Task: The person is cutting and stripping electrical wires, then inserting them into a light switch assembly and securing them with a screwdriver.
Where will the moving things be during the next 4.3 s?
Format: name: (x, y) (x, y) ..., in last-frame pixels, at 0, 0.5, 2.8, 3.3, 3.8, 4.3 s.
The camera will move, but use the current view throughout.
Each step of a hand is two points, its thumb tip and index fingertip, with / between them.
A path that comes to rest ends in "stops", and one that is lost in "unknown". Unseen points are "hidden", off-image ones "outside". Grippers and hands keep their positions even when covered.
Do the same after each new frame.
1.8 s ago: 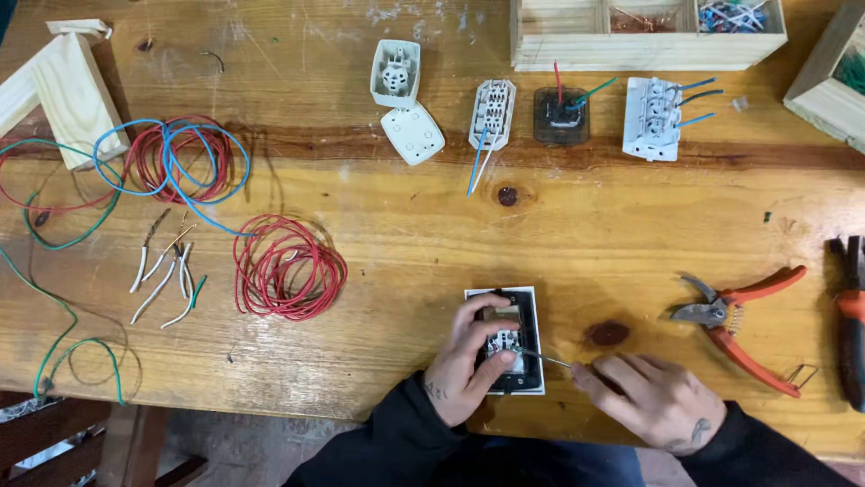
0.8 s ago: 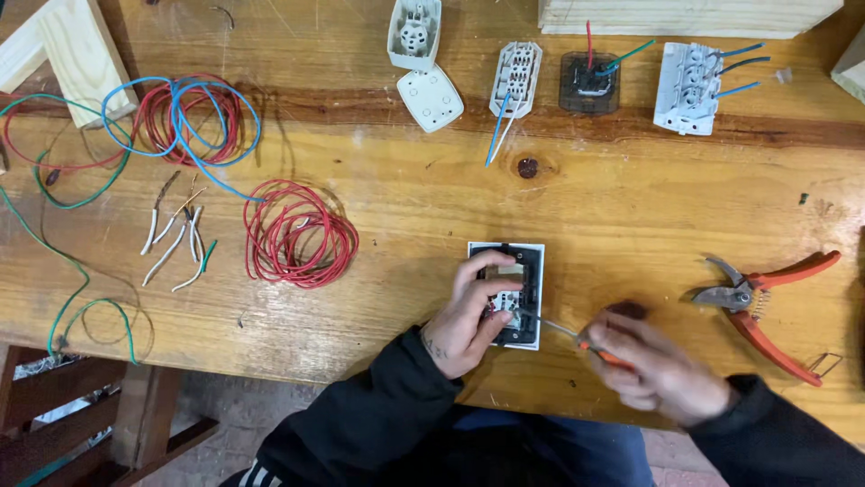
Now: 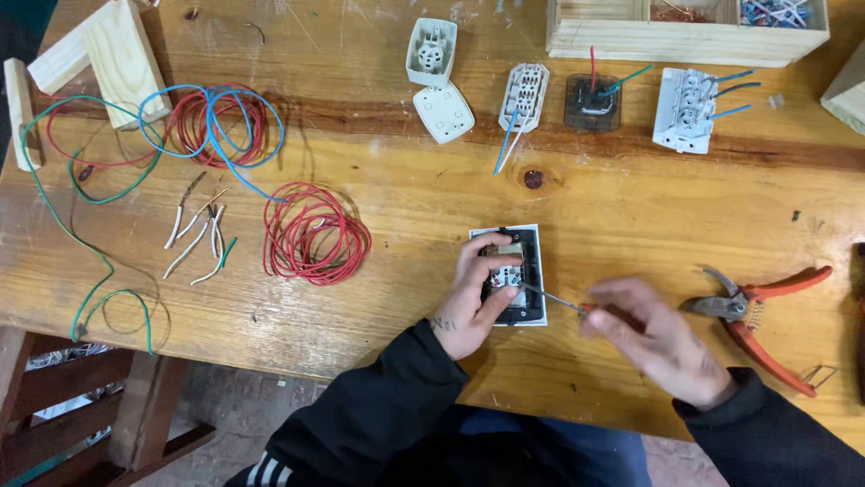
black and white light switch assembly: (510, 276) (511, 277) (565, 290) (573, 287) (578, 279) (587, 277)
orange-handled screwdriver: (584, 310) (581, 314) (632, 276) (660, 270) (651, 268) (659, 264)
left hand: (510, 286)/(517, 264) (512, 284)/(523, 262) (225, 412)/(210, 411) (579, 367)/(536, 296) (535, 310)/(541, 272) (586, 280)/(583, 263)
right hand: (592, 324)/(598, 304) (591, 317)/(588, 329) (609, 284)/(616, 278) (647, 293)/(638, 279) (641, 291)/(646, 261) (651, 292)/(666, 258)

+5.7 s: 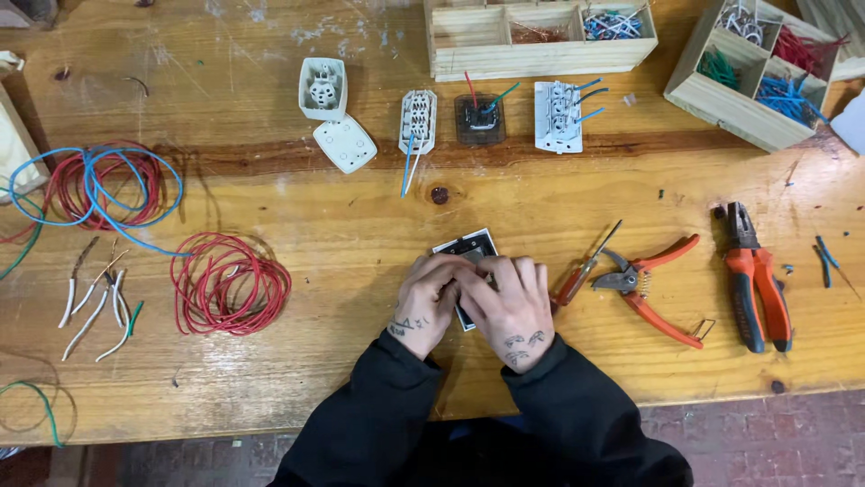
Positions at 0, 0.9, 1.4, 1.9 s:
left hand: (465, 276)/(474, 271) (456, 271)/(470, 267) (470, 272)/(477, 267) (452, 282)/(440, 257)
right hand: (464, 284)/(460, 275) (456, 287)/(446, 276) (506, 260)/(504, 260) (517, 354)/(515, 346)

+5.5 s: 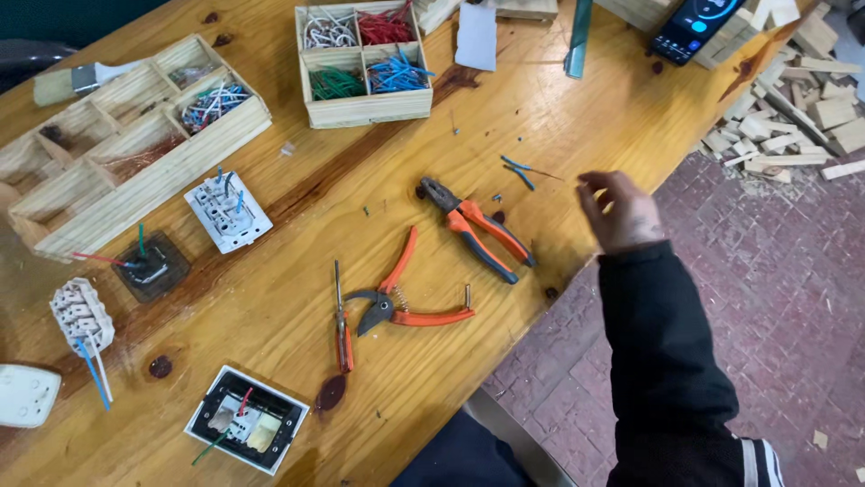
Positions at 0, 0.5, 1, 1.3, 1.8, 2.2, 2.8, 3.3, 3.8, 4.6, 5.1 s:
short blue wire piece: (520, 177) (520, 180) (457, 294) (365, 407) (363, 444) outside outside outside (241, 438) (203, 435) (205, 436)
right hand: (580, 190)/(582, 180) (530, 191)/(536, 184) (479, 293)/(475, 289) (400, 394)/(397, 386) (403, 424)/(392, 408) (396, 454)/(397, 457) (329, 486)/(316, 483) outside (248, 440)/(241, 435) (219, 429)/(205, 433) (224, 430)/(214, 434)

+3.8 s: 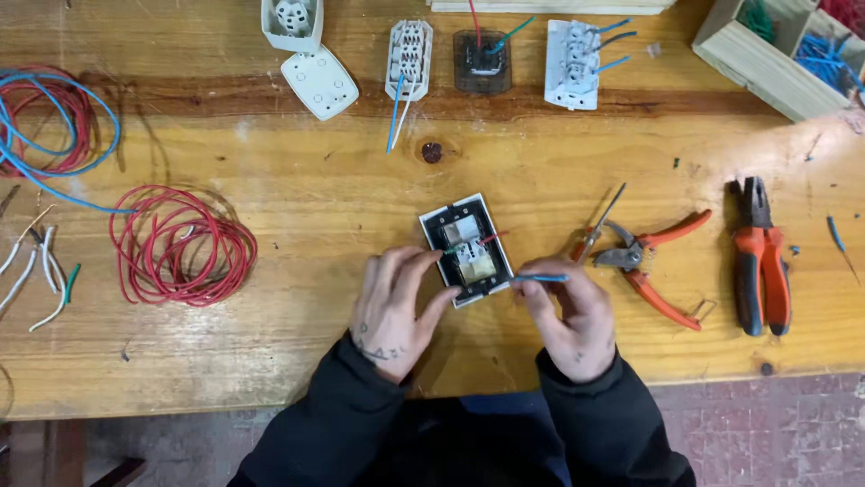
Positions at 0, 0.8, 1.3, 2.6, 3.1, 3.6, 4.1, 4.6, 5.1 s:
black and white light switch assembly: (468, 250) (464, 244) (464, 246) (465, 274) stops
short blue wire piece: (539, 277) (489, 245) (485, 248) (570, 284) (487, 271) (466, 280) (506, 288) (488, 281) (477, 288)
left hand: (458, 286)/(440, 256) (468, 255)/(459, 230) (466, 256)/(456, 233) (472, 299)/(455, 247) (472, 300)/(457, 250) (474, 301)/(458, 254) stops
right hand: (523, 281)/(518, 272) (480, 249)/(471, 243) (482, 252)/(475, 249) (554, 288)/(558, 280) (481, 274)/(478, 266) (468, 275)/(462, 269) (494, 284)/(492, 277) (482, 280)/(479, 271) (472, 282)/(469, 275)

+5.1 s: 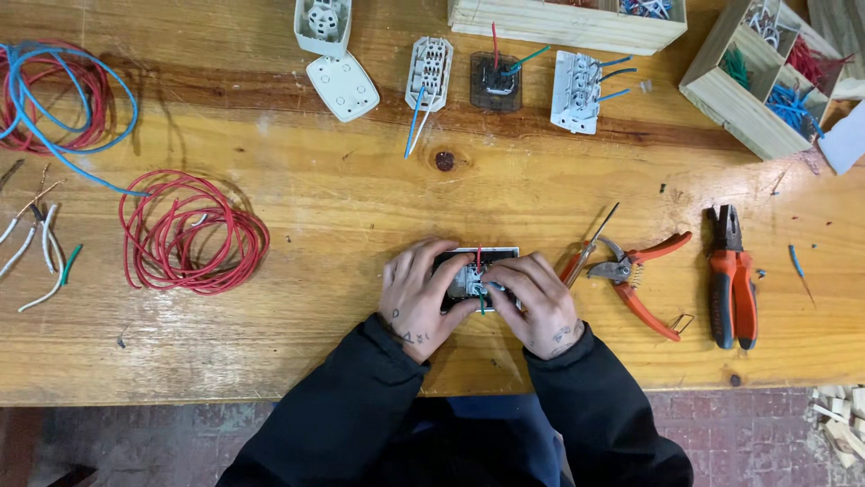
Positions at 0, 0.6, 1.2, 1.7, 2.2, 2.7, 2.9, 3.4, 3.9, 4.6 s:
orange-handled screwdriver: (588, 246) (588, 246) (588, 246) (588, 246) (588, 246) (588, 246) (588, 246) (588, 246) (557, 261) (510, 338)
right hand: (485, 281)/(483, 274) (485, 287)/(479, 279) (492, 284)/(488, 277) (489, 282)/(483, 282) (493, 280)/(491, 278) (496, 286)/(478, 281) (492, 286)/(479, 278) (591, 305)/(586, 299) (548, 296)/(570, 303) (520, 363)/(522, 340)

